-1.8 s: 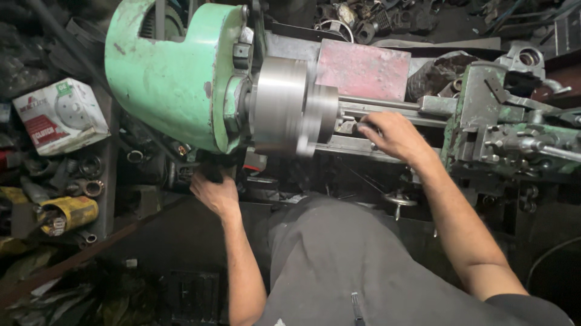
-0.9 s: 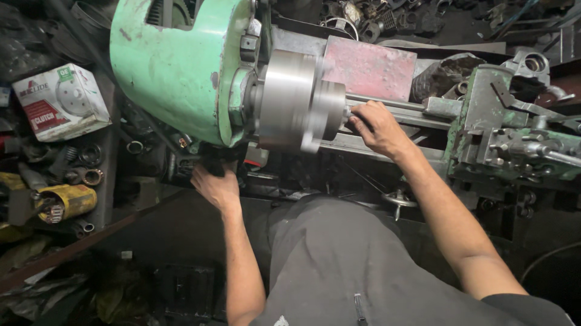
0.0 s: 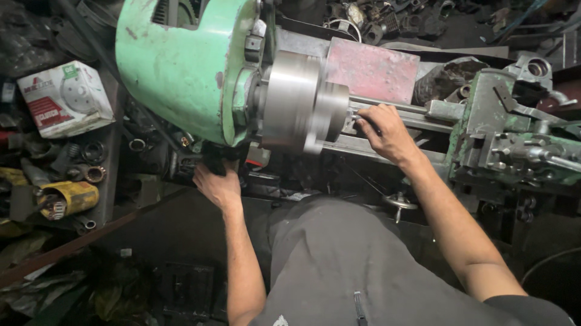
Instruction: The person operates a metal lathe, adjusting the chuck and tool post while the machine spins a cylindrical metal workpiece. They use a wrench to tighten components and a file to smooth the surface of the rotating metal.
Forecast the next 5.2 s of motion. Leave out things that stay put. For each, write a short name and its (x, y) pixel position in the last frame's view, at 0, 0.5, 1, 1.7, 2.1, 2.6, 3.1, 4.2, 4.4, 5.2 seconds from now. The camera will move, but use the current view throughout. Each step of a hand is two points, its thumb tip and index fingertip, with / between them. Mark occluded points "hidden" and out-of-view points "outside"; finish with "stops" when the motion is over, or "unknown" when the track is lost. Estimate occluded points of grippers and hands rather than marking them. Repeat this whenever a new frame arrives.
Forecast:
right hand: (359, 124)/(360, 115) (355, 123)/(355, 115) (363, 124)/(364, 117) (361, 122)/(360, 114) (358, 122)/(356, 113) (363, 122)/(362, 116) (358, 124)/(358, 115) (372, 125)/(371, 117) (362, 125)/(362, 118) (355, 122)/(355, 115)

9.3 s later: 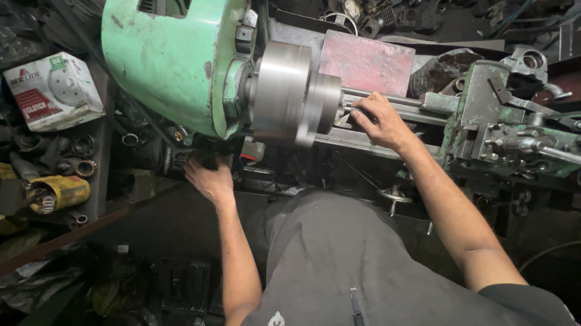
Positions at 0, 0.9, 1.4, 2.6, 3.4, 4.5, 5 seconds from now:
dark piece of emery cloth: (357, 116) (352, 113) (356, 115) hidden (367, 138) (347, 125) (349, 126)
left hand: (217, 155)/(195, 151) (218, 153)/(196, 152) (218, 152)/(194, 152) (233, 158)/(199, 144) (233, 151)/(198, 147) stops
right hand: (354, 116)/(354, 109) (349, 115)/(349, 106) (354, 115)/(354, 109) (307, 183)/(295, 165) (368, 132)/(367, 122) (345, 114)/(346, 104) (348, 114)/(349, 106)

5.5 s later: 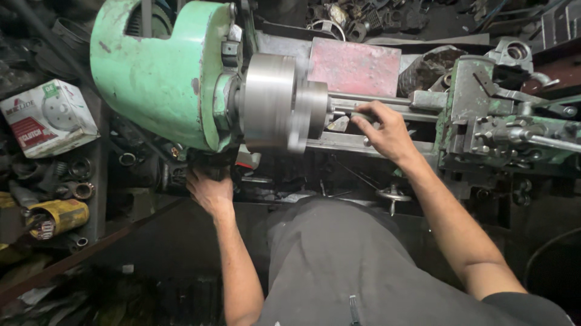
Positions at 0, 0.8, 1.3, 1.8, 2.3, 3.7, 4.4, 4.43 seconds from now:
dark piece of emery cloth: (359, 123) (341, 126) (340, 122) (343, 125) (344, 122) (342, 127) (352, 120) (353, 120)
right hand: (355, 121)/(357, 110) (339, 118)/(339, 108) (337, 118)/(337, 108) (341, 119)/(343, 109) (342, 119)/(343, 110) (341, 119)/(342, 110) (348, 116)/(350, 107) (350, 115)/(352, 105)

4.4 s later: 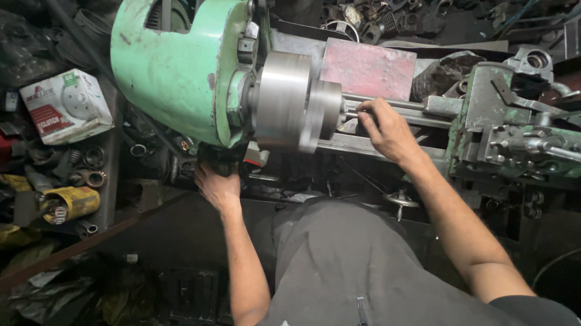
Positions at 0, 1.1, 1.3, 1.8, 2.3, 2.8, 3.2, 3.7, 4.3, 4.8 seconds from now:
dark piece of emery cloth: (365, 122) (353, 125) stops
right hand: (362, 117)/(364, 108) (351, 121)/(353, 112) (351, 120)/(351, 111) (350, 122)/(350, 113) (349, 122)/(348, 113) (350, 123)/(351, 115) (353, 123)/(354, 115) (351, 122)/(350, 114) stops

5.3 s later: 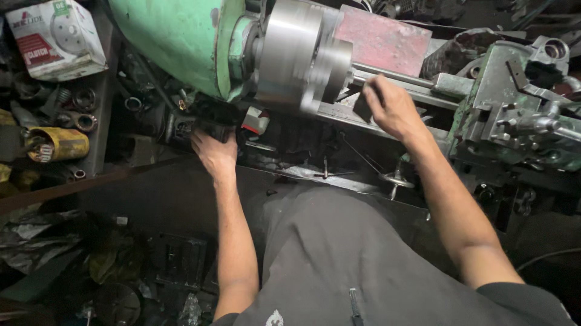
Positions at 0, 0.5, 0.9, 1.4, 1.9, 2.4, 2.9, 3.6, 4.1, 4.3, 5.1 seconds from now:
dark piece of emery cloth: (363, 106) (314, 147) hidden hidden hidden hidden hidden hidden hidden hidden hidden
steel T-handle chuck key: (327, 170) (327, 170) (325, 169) (323, 166) (328, 146) (345, 94) (317, 104) (320, 86) (339, 26) (343, 44) (347, 28)
round steel lathe chuck: (300, 54) (300, 54) (300, 54) (300, 54) (300, 54) (304, 66) (303, 43) stops
lathe power switch lever: hidden (189, 135) (167, 127) (169, 134) (184, 140) (203, 148) stops
left hand: (233, 124)/(194, 122) (209, 126)/(191, 119) (167, 119)/(152, 105) (171, 131)/(159, 120) (208, 133)/(209, 128) (287, 2)/outside (266, 57)/(261, 49) (326, 79)/(336, 54) (340, 49)/(349, 34) (344, 57)/(352, 37) (353, 31)/(343, 12)
right hand: (363, 94)/(366, 88) (307, 124)/(310, 136) (330, 173)/(316, 160) (326, 170)/(312, 158) (326, 149)/(326, 139) (353, 99)/(355, 87) (321, 123)/(314, 103) (323, 87)/(324, 57) (353, 41)/(357, 33) (369, 50)/(378, 34) (355, 77)/(352, 70)

